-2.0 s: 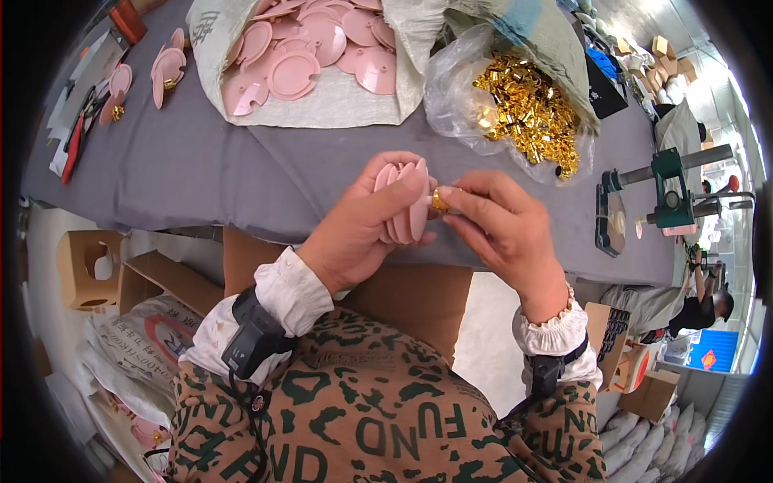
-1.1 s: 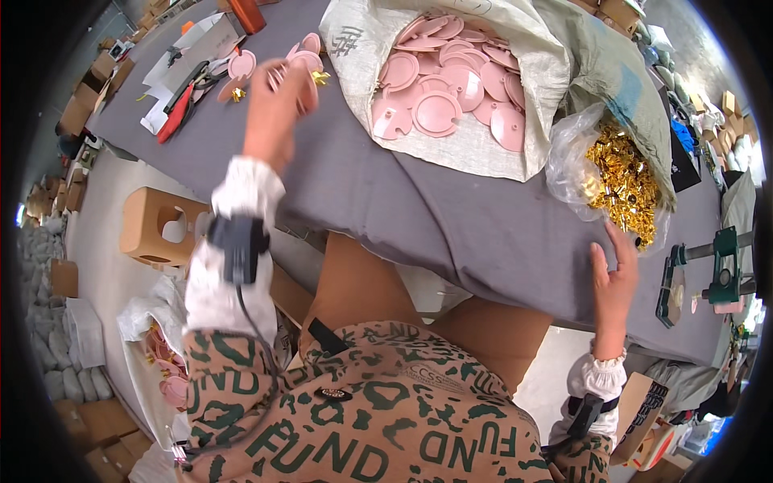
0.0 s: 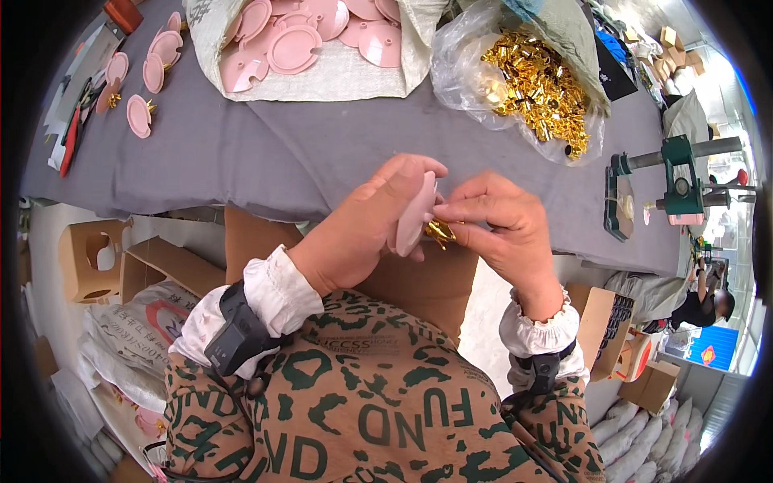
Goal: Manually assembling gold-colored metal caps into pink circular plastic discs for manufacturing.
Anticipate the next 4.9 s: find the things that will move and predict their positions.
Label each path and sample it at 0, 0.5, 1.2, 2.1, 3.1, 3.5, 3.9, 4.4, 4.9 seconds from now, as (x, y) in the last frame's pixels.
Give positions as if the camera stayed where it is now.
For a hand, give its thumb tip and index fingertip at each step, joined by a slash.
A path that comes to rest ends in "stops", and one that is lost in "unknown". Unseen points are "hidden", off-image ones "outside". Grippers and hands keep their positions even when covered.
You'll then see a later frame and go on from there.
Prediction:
stack of pink plastic discs: (414, 214) (316, 179) (131, 79) (118, 76) (214, 126) (329, 189) (302, 176) (116, 73) (351, 185)
gold metal cap: (438, 232) (358, 185) (138, 63) hidden hidden hidden hidden hidden hidden
gold metal cap: hidden hidden hidden hidden (374, 206) (349, 192) (307, 160) (128, 65) hidden
gold metal cap: hidden hidden hidden hidden hidden hidden (402, 171) (438, 178) (362, 182)
left hand: (404, 153)/(443, 172) (330, 160)/(338, 133) (125, 46)/(127, 54) (109, 60)/(110, 63) (320, 143)/(369, 148) (342, 222)/(352, 142) (276, 148)/(302, 119) (89, 59)/(111, 50) (285, 117)/(373, 121)
right hand: (451, 227)/(440, 211) (378, 206)/(371, 188) (541, 140)/(550, 130) (560, 150)/(563, 139) (382, 224)/(368, 194) (368, 208)/(364, 168) (408, 181)/(405, 146) (438, 196)/(445, 175) (370, 203)/(363, 169)

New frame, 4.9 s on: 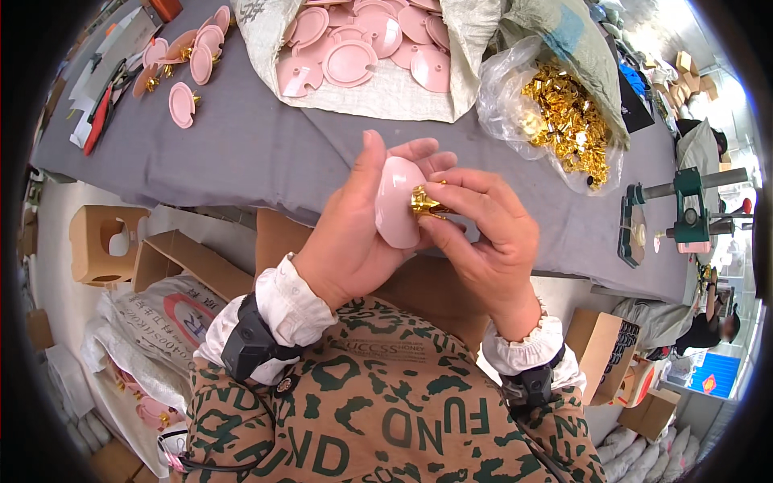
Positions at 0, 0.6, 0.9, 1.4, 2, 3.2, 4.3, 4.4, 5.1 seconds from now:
stack of pink plastic discs: (400, 202) (323, 166) (167, 61) (180, 71) stops
gold metal cap: (426, 202) (346, 160) hidden hidden hidden hidden hidden hidden hidden
stack of pink plastic discs: hidden hidden hidden (307, 73) (344, 137) (327, 142) (335, 132) (332, 133) (343, 137)
left hand: (356, 132)/(432, 146) (328, 146)/(334, 112) (165, 26)/(152, 25) (300, 86)/(295, 55) (328, 109)/(346, 100) (294, 96)/(343, 84) (309, 102)/(338, 79) (309, 103)/(339, 79) (312, 90)/(355, 80)
right hand: (429, 221)/(431, 190) (360, 207)/(365, 156) (375, 97)/(382, 59) (370, 85)/(377, 59) (370, 151)/(369, 102) (352, 145)/(317, 91) (362, 69)/(342, 29) (365, 63)/(342, 27) (368, 64)/(358, 74)

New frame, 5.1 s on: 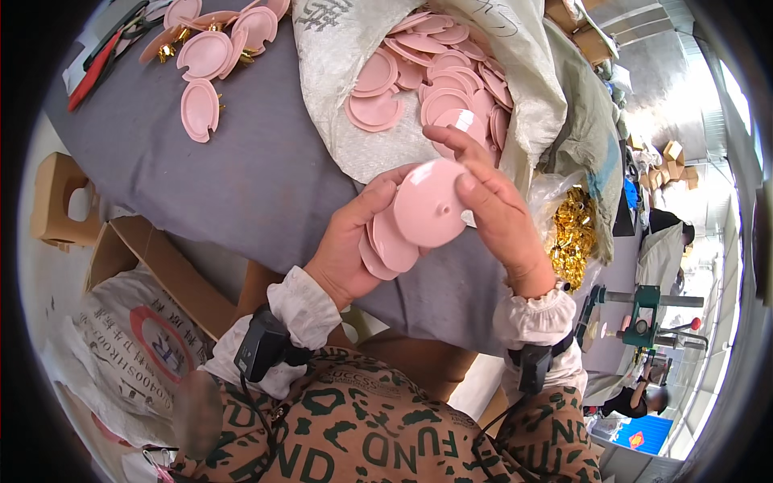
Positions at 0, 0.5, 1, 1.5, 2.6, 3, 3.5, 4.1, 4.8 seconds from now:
stack of pink plastic discs: (396, 235) (400, 223) (450, 290) (458, 294) (473, 253) (456, 302) (476, 305) (478, 320) (461, 312)
pink plastic disc: (459, 130) (461, 143) (463, 277) (464, 281) (480, 238) (460, 286) (485, 291) (491, 311) (473, 307)
gold metal cap: hidden hidden hidden hidden hidden hidden (535, 257) (497, 298) (478, 296)
left hand: (383, 176)/(418, 167) (379, 176)/(422, 162) (446, 253)/(463, 225) (459, 256)/(485, 243) (482, 213)/(502, 213) (460, 263)/(485, 256) (487, 269)/(498, 272) (500, 292)/(506, 297) (485, 292)/(477, 274)
right hand: (455, 179)/(431, 172) (447, 154)/(472, 127) (447, 308)/(482, 261) (482, 250)/(496, 220) (549, 275)/(557, 263) (531, 279)/(544, 271) (537, 275)/(550, 267) (507, 325)/(516, 305) (477, 326)/(491, 297)

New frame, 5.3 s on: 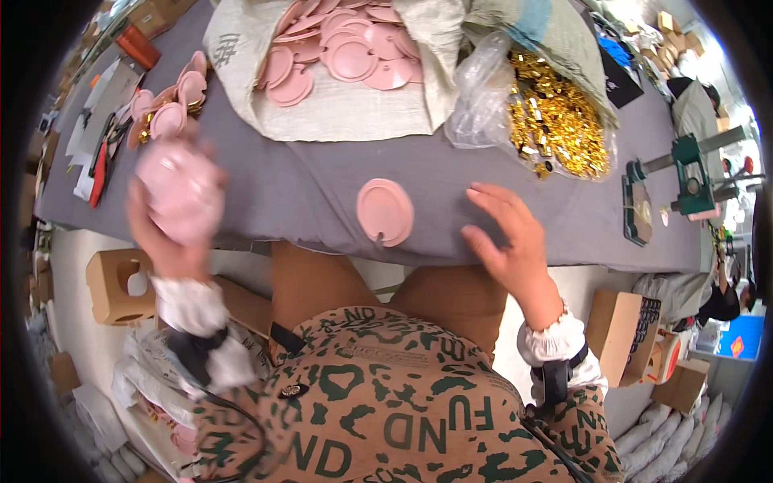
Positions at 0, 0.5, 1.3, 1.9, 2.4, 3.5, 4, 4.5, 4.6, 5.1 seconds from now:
stack of pink plastic discs: (179, 191) (264, 276) (440, 216) (452, 229) (427, 227) (392, 220) (431, 218) (440, 221) (441, 220) (356, 198)
pink plastic disc: (384, 213) (233, 110) hidden hidden hidden hidden hidden hidden hidden hidden
gold metal cap: hidden hidden (545, 169) (488, 218) (461, 235) hidden (158, 71) stops
gold metal cap: hidden hidden hidden hidden hidden (525, 150) (520, 168) (468, 209) (468, 211) (390, 195)
left hand: (133, 173)/(170, 132) (212, 256)/(259, 221) (402, 172)/(456, 173) (450, 203)/(466, 192) (452, 256)/(442, 195) (354, 170)/(405, 176) (415, 174)/(447, 179) (430, 174)/(459, 176) (436, 172)/(459, 175) (357, 162)/(358, 145)
right hand: (459, 232)/(460, 196) (252, 171)/(236, 92) (538, 183)/(559, 165) (491, 229)/(490, 207) (460, 247)/(457, 214) (524, 159)/(531, 143) (519, 176)/(523, 162) (478, 224)/(473, 200) (475, 225)/(472, 201) (436, 220)/(436, 177)

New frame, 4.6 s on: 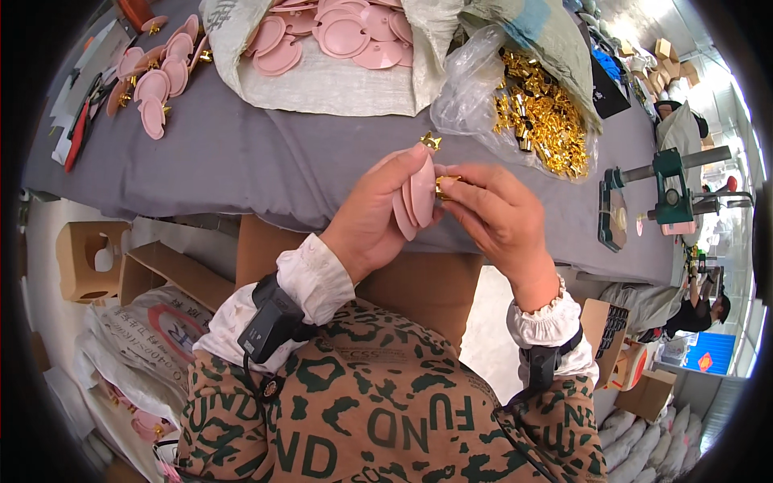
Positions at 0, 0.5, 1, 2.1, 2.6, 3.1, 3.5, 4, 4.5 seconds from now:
stack of pink plastic discs: (414, 196) (329, 164) (153, 88) (378, 214) (372, 211) (365, 206) (170, 105) (123, 66) (125, 57)
gold metal cap: (443, 188) (364, 163) hidden hidden hidden hidden hidden hidden hidden
gold metal cap: (431, 142) (431, 142) (434, 148) (409, 211) (402, 229) (398, 213) (190, 68) hidden hidden
left hand: (415, 144)/(437, 152) (334, 125)/(337, 112) (120, 49)/(157, 39) (380, 152)/(410, 171) (393, 175)/(411, 181) (391, 215)/(391, 168) (130, 80)/(176, 63) (151, 60)/(131, 51) (112, 22)/(120, 43)
right hand: (449, 204)/(449, 177) (409, 195)/(413, 152) (447, 155)/(443, 135) (423, 203)/(411, 191) (424, 215)/(404, 207) (393, 222)/(381, 216) (396, 195)/(377, 184) (501, 205)/(491, 193) (524, 147)/(533, 144)

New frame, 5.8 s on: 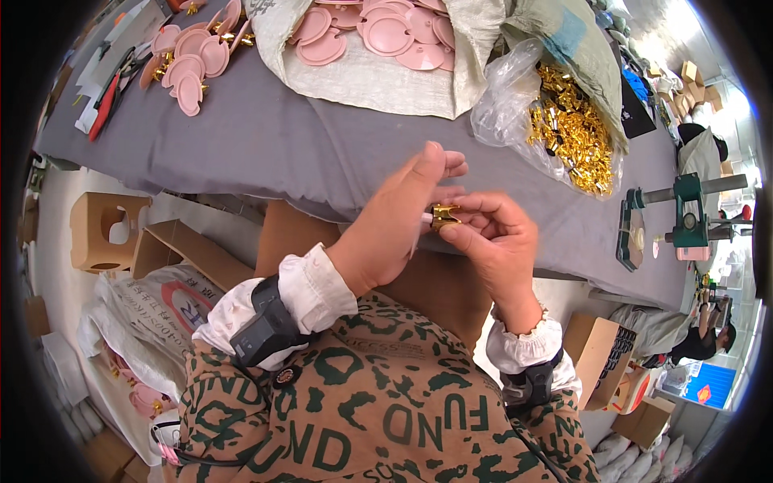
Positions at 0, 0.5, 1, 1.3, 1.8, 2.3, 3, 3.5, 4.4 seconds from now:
gold metal cap: (443, 216) (429, 211) (378, 198) hidden hidden hidden hidden hidden hidden
stack of pink plastic discs: hidden hidden hidden (317, 47) (326, 32) (371, 100) (392, 107) (409, 102) (437, 163)
pink plastic discs: hidden hidden hidden (383, 32) (383, 32) (390, 47) (434, 74) (431, 94) (449, 168)
left hand: (421, 136)/(460, 164) (403, 137)/(445, 170) (374, 130)/(388, 122) outside (342, 46)/(319, 13) (370, 115)/(358, 75) (400, 130)/(401, 82) (413, 110)/(414, 81) (429, 140)/(444, 127)
right hand: (447, 230)/(453, 205) (434, 225)/(444, 202) (386, 217)/(392, 177) (442, 205)/(448, 172) (450, 143)/(456, 109) (407, 49)/(403, 26) (450, 83)/(456, 78) (427, 162)/(433, 135) (541, 162)/(551, 151)

